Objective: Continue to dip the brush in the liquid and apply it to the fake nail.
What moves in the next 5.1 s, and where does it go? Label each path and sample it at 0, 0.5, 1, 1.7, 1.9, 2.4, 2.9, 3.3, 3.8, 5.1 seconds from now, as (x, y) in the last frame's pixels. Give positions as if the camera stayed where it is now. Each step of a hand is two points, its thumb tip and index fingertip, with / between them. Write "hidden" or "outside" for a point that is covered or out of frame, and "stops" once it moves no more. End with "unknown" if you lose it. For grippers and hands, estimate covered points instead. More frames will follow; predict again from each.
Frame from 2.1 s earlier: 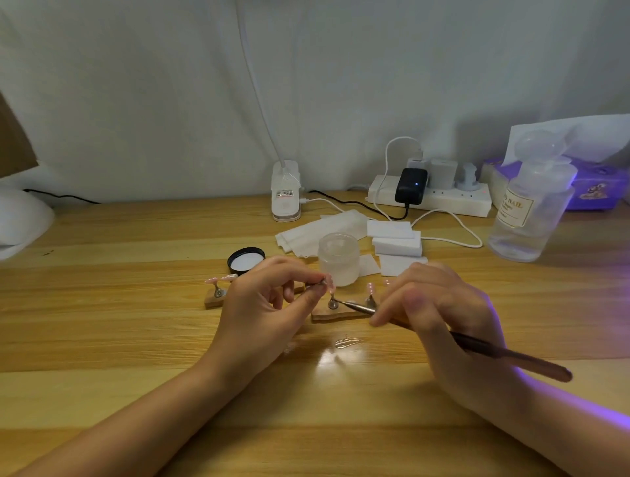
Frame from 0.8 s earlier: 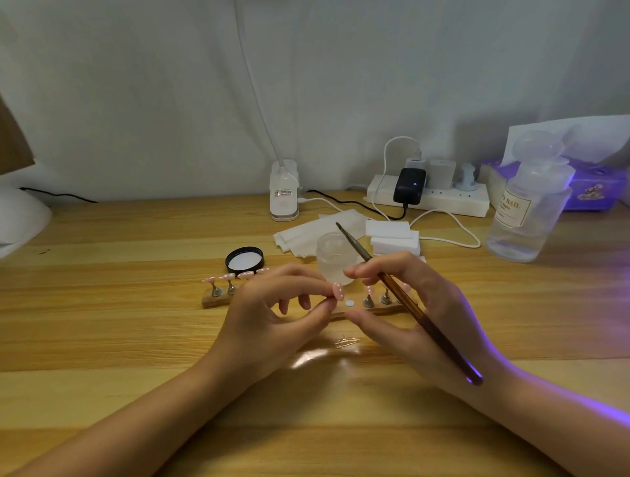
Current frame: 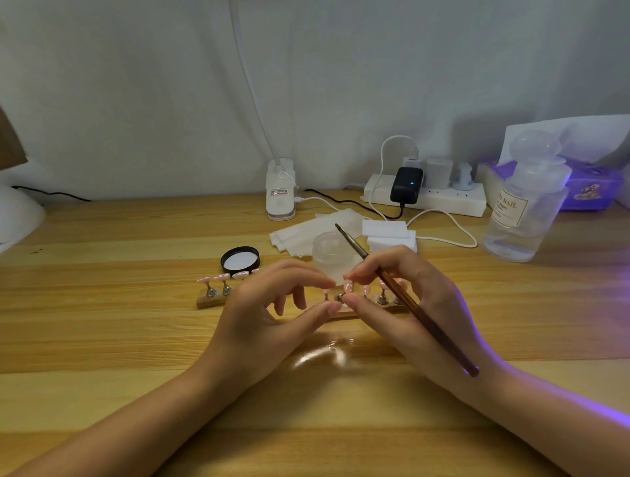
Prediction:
brown-handled nail brush: (408, 300) (393, 293) (401, 291) (401, 312) (408, 310) (402, 320) (455, 277) (420, 192) (357, 197) (357, 203)
pink fake nail on metal peg: (366, 292) (366, 292) (366, 292) (362, 298) (361, 295) (349, 302) (318, 282) (318, 273) (301, 259) (301, 266)
left hand: (339, 305)/(342, 279) (338, 314)/(322, 274) (333, 316)/(328, 282) (331, 312)/(328, 281) (343, 312)/(333, 275) (343, 312)/(357, 299) (334, 287)/(334, 273) (319, 287)/(332, 268) (312, 274)/(320, 257) (313, 278)/(323, 259)
right hand: (339, 295)/(353, 269) (340, 291)/(341, 276) (345, 295)/(350, 268) (354, 297)/(353, 285) (355, 298)/(358, 279) (335, 310)/(347, 283) (410, 244)/(372, 240) (380, 180)/(390, 191) (313, 197)/(342, 206) (322, 213)/(341, 217)

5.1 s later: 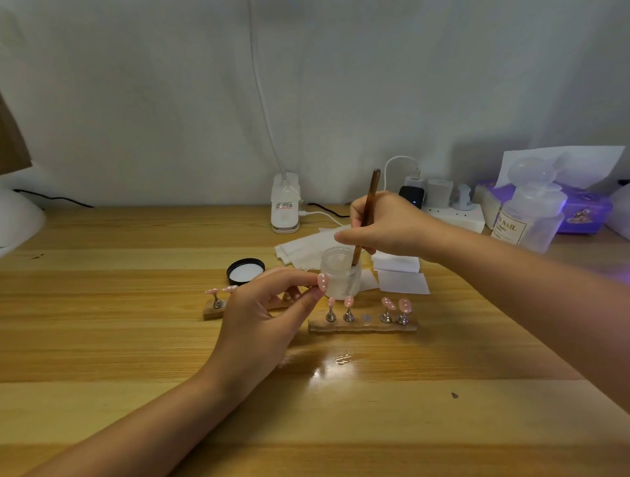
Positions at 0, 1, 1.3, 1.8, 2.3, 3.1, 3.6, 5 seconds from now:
brown-handled nail brush: (365, 220) (429, 240) (439, 240) (461, 324) (451, 340) (464, 343) (450, 340) (449, 353)
pink fake nail on metal peg: (322, 283) (327, 289) (329, 290) (338, 296) (340, 303) (339, 301) (340, 304) (335, 301)
left hand: (325, 293)/(335, 275) (327, 300)/(338, 283) (329, 301)/(340, 283) (339, 308)/(345, 289) (338, 310)/(349, 295) (334, 311)/(347, 294) (338, 310)/(351, 297) (337, 310)/(340, 296)
right hand: (330, 229)/(350, 233) (408, 209)/(398, 236) (420, 207)/(403, 231) (421, 282)/(389, 291) (422, 292)/(379, 302) (426, 290)/(383, 317) (416, 293)/(376, 307) (384, 315)/(375, 307)

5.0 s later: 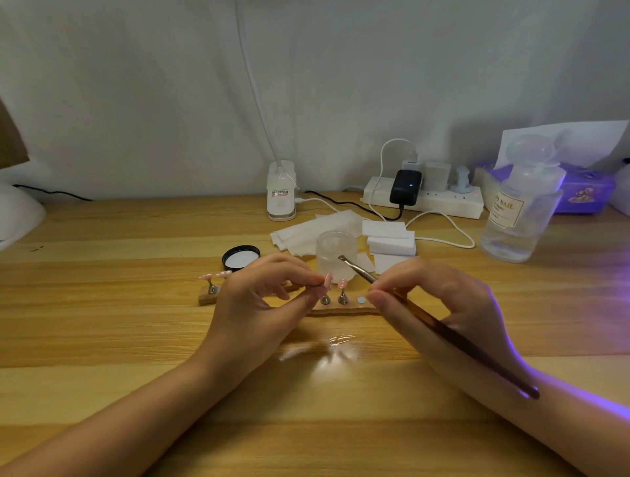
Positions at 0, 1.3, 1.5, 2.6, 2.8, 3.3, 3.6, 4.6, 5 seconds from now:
brown-handled nail brush: (439, 328) (466, 262) (426, 211) (364, 197) (374, 198) (409, 195) (419, 190) (439, 327) (453, 332)
pink fake nail on metal peg: (327, 281) (321, 276) (319, 273) (317, 270) (317, 271) (317, 271) (317, 271) (323, 278) (324, 280)
left hand: (328, 290)/(331, 277) (323, 281)/(326, 273) (321, 279)/(324, 270) (315, 278)/(321, 267) (315, 279)/(322, 267) (317, 280)/(323, 267) (318, 281)/(322, 268) (325, 288)/(329, 275) (325, 290)/(328, 277)
right hand: (374, 292)/(365, 285) (393, 231)/(395, 242) (366, 197)/(376, 218) (327, 196)/(342, 214) (339, 192)/(352, 212) (372, 183)/(381, 204) (386, 178)/(390, 197) (382, 272)/(356, 284) (394, 273)/(362, 303)

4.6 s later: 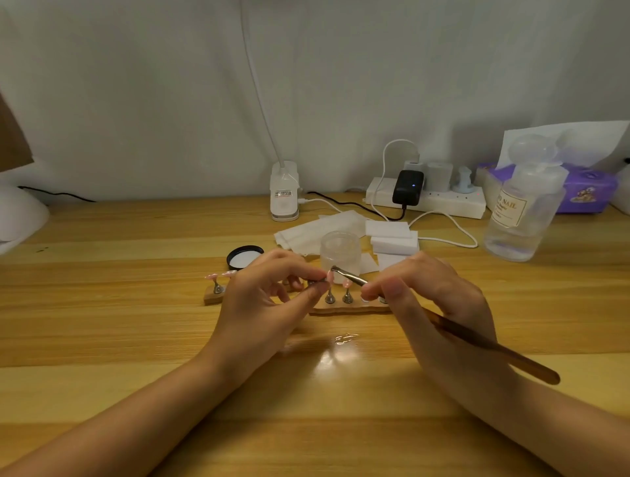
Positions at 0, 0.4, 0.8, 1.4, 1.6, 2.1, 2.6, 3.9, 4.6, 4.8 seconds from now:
brown-handled nail brush: (445, 324) (459, 328) (461, 326) (441, 316) (455, 326) (453, 315) (452, 311) (438, 313) (455, 314) (465, 316)
left hand: (331, 287)/(334, 273) (330, 289)/(333, 275) (331, 289)/(334, 277) (333, 288)/(336, 279) (334, 288)/(335, 278) (334, 289)/(334, 276) (330, 286)/(338, 270) (330, 289)/(345, 274) (333, 292)/(347, 279) (332, 293)/(346, 280)
right hand: (389, 269)/(363, 282) (401, 270)/(368, 301) (405, 267)/(368, 303) (391, 265)/(359, 284) (400, 269)/(364, 305) (401, 262)/(366, 296) (401, 262)/(370, 282) (391, 268)/(357, 289) (404, 259)/(371, 290) (405, 264)/(372, 303)

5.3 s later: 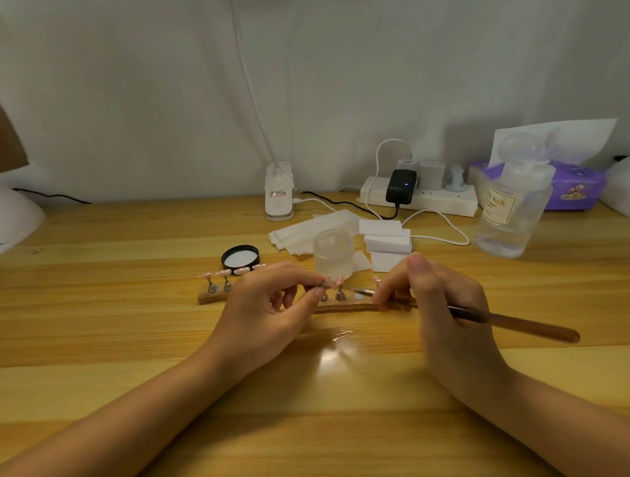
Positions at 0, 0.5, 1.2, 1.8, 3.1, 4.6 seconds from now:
brown-handled nail brush: (465, 314) (441, 312) (469, 316) (403, 300) (409, 282) (421, 292)
pink fake nail on metal peg: (327, 282) (329, 281) (328, 280) (336, 289) (359, 285) (358, 289)
left hand: (324, 291)/(337, 280) (332, 286)/(342, 275) (325, 289)/(337, 269) (342, 302)/(344, 274) (327, 297)/(324, 263) (330, 307)/(331, 273)
right hand: (408, 256)/(372, 297) (397, 255)/(360, 288) (406, 257)/(372, 302) (335, 305)/(345, 264) (351, 282)/(362, 264) (372, 294)/(371, 277)

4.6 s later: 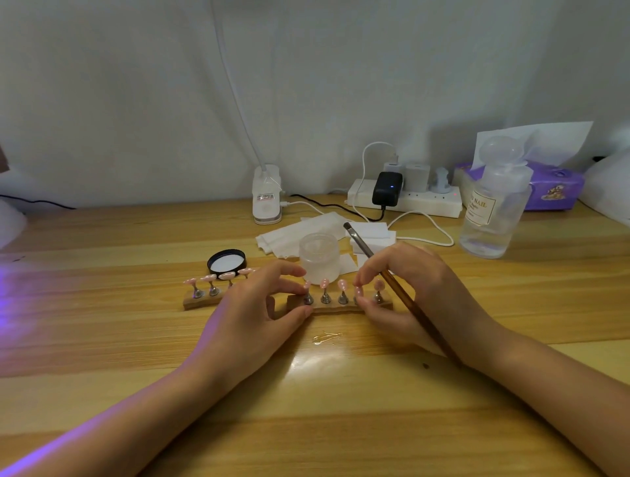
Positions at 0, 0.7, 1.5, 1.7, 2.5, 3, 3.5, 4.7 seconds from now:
brown-handled nail brush: (403, 294) (388, 310) (345, 206) (336, 209) (357, 196) (395, 203) (435, 280) (434, 313)
pink fake nail on metal peg: (359, 292) (317, 298) (279, 262) (279, 262) (283, 265) (287, 267) (304, 277) (312, 288)
left hand: (315, 311)/(314, 276) (322, 306)/(334, 294) (293, 275)/(297, 257) (293, 277)/(296, 256) (296, 280)/(302, 260) (296, 282)/(303, 262) (306, 291)/(317, 271) (312, 298)/(324, 283)
right hand: (355, 296)/(354, 280) (321, 307)/(328, 274) (298, 211)/(328, 216) (290, 220)/(319, 223) (315, 186)/(340, 202) (365, 175)/(377, 201) (398, 231)/(367, 253) (397, 257)/(358, 302)

